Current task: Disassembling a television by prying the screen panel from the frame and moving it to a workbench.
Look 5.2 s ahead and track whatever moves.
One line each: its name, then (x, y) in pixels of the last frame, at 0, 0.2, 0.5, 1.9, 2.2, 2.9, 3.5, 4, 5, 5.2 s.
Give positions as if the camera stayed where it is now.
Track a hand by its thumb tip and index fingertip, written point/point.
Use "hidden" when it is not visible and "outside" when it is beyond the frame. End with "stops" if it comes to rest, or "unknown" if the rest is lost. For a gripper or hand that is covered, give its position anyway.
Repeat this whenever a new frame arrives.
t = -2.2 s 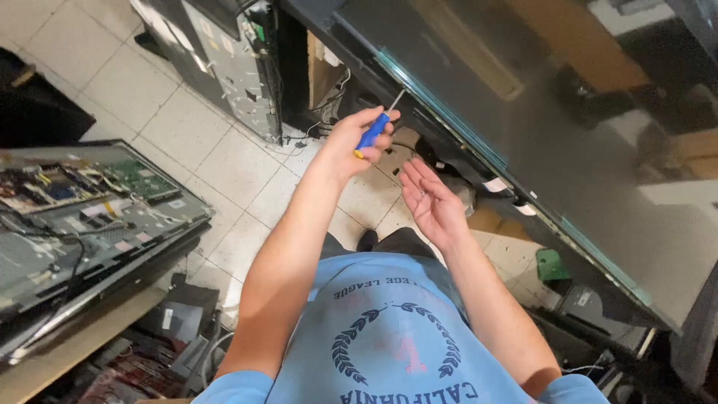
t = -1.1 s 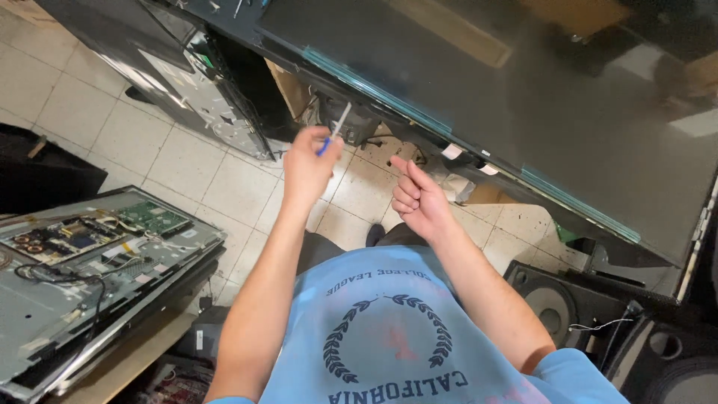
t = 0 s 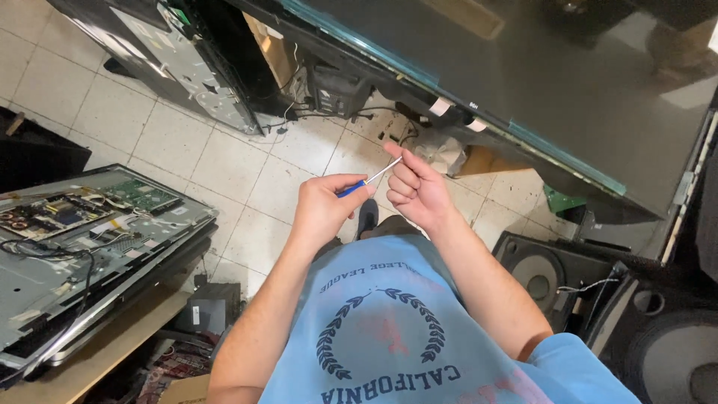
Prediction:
blue and yellow screwdriver: (359, 185) (346, 190) (350, 180) (378, 107) (379, 112) (374, 106) (374, 104) (373, 107) (371, 104) (373, 110)
left hand: (369, 189)/(365, 175) (358, 192)/(353, 179) (359, 180)/(355, 170) (371, 109)/(375, 112) (372, 104)/(375, 110) (383, 106)/(367, 94) (366, 132)/(368, 109) (369, 128)/(370, 118) (356, 133)/(361, 113) (334, 123)/(365, 129)
right hand: (407, 155)/(386, 143) (394, 160)/(375, 153) (388, 146)/(372, 139) (394, 72)/(391, 68) (394, 73)/(391, 69) (384, 75)/(384, 87) (381, 79)/(401, 97) (376, 84)/(384, 100) (376, 83)/(381, 97) (377, 83)/(378, 96)

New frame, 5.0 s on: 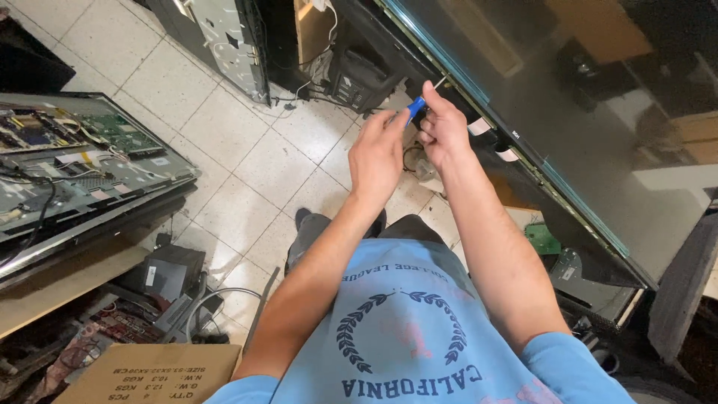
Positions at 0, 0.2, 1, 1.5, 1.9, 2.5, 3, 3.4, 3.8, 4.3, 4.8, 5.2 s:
blue and yellow screwdriver: (417, 105) (416, 112) (417, 110) (422, 113) (417, 108) (473, 226) (471, 236) (468, 217) (470, 177) (472, 176) (473, 171) (470, 170)
left hand: (397, 131)/(408, 111) (375, 115)/(399, 130) (398, 109)/(417, 121) (426, 129)/(408, 117) (412, 131)/(404, 110) (468, 236)/(465, 224) (466, 251)/(461, 239) (469, 238)/(470, 222) (469, 197)/(465, 184) (469, 196)/(462, 181) (463, 191)/(467, 176) (439, 176)/(469, 197)
right hand: (427, 85)/(426, 101) (428, 85)/(423, 99) (439, 144)/(442, 118) (458, 175)/(445, 163) (471, 196)/(461, 176) (521, 206)/(505, 199) (515, 206)/(493, 204) (504, 176)/(480, 173) (497, 143)/(484, 128) (501, 144)/(487, 129) (489, 146)/(480, 151) (494, 147)/(480, 149)

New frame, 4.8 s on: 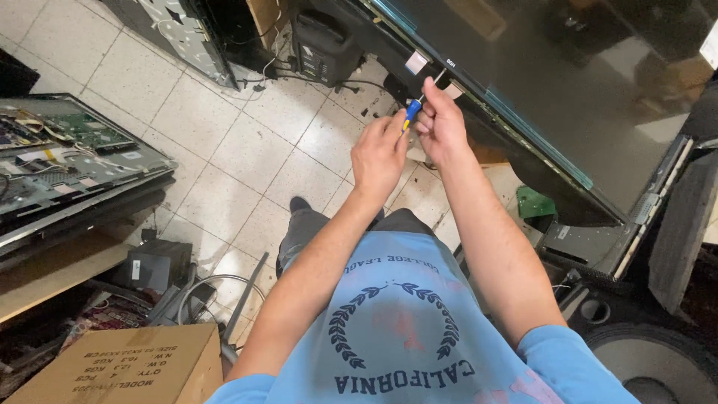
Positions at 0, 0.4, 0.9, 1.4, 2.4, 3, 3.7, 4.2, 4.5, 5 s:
left hand: (405, 130)/(405, 112) (378, 117)/(416, 138) (374, 110)/(405, 132) (378, 110)/(399, 130) (430, 141)/(406, 110) (433, 139)/(403, 102) (415, 121)/(404, 110) (410, 103)/(427, 113) (416, 105)/(424, 113) (428, 105)/(420, 117)
right hand: (428, 79)/(422, 87) (432, 78)/(421, 85) (431, 83)/(420, 89) (426, 81)/(414, 89) (429, 81)/(419, 93) (426, 84)/(420, 92) (451, 69)/(428, 84) (456, 63)/(451, 77) stops

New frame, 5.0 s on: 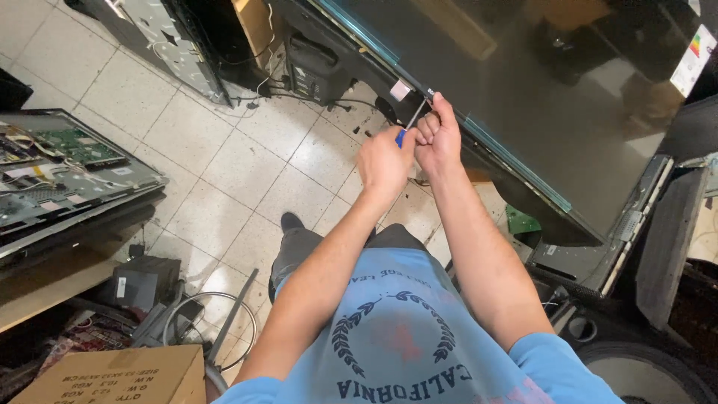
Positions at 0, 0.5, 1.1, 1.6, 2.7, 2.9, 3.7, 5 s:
left hand: (412, 133)/(405, 142) (399, 125)/(409, 139) (407, 122)/(416, 140) (385, 126)/(400, 147) (394, 165)/(381, 150) (380, 144)/(388, 155) (394, 164)/(385, 142) (392, 149)/(379, 135)
right hand: (437, 94)/(431, 104) (435, 94)/(435, 114) (420, 107)/(415, 114) (415, 108)/(412, 115) (410, 111)/(400, 120) (411, 108)/(399, 115) (419, 108)/(407, 112) (444, 177)/(435, 166)

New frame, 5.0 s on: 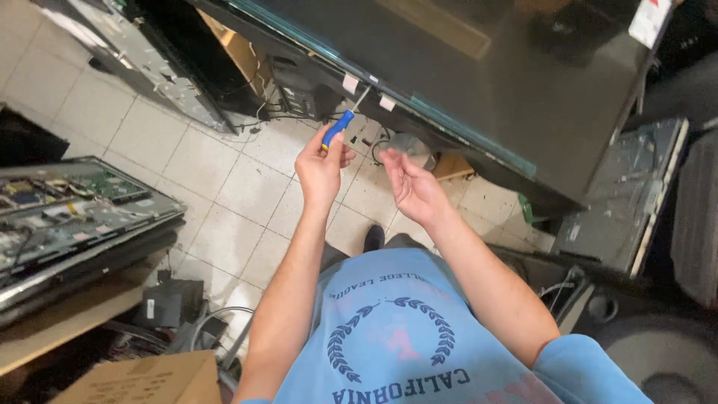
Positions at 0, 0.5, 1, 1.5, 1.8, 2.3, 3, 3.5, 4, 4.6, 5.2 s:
blue and yellow screwdriver: (344, 119) (344, 119) (346, 185) (376, 217) (369, 219) (364, 219) (377, 205) (412, 167) (418, 167) stops
left hand: (339, 136)/(329, 126) (340, 136)/(331, 125) (313, 182)/(326, 187) (353, 223)/(357, 216) (347, 228)/(350, 219) (338, 229)/(345, 219) (354, 218)/(368, 220) (406, 184)/(406, 177) (411, 183)/(414, 178) (426, 186)/(413, 175) (421, 188)/(418, 177)
right hand: (402, 159)/(391, 150) (387, 202)/(375, 184) (428, 184)/(417, 213) (425, 188)/(409, 183) (423, 186)/(403, 184) (418, 185)/(398, 176) (416, 161)/(398, 153) (434, 134)/(425, 123) (437, 134)/(426, 124) (428, 135)/(422, 145) (433, 136)/(423, 147)

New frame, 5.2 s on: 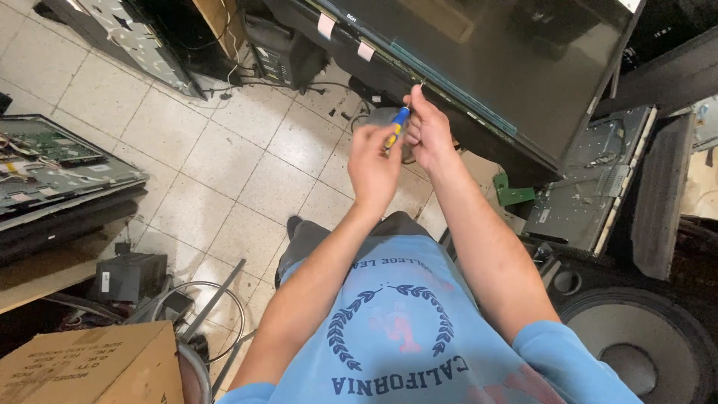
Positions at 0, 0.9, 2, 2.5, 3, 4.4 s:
blue and yellow screwdriver: (402, 116) (401, 117) (401, 117) (406, 117) (397, 188) (438, 215)
left hand: (400, 142)/(397, 128) (371, 131)/(403, 148) (378, 127)/(391, 142) (390, 128)/(395, 133) (377, 192)/(382, 203) (428, 234)/(425, 224)
right hand: (415, 86)/(404, 100) (411, 91)/(399, 101) (414, 95)/(403, 102) (431, 149)/(424, 128) (442, 209)/(434, 195) (480, 177)/(473, 181)

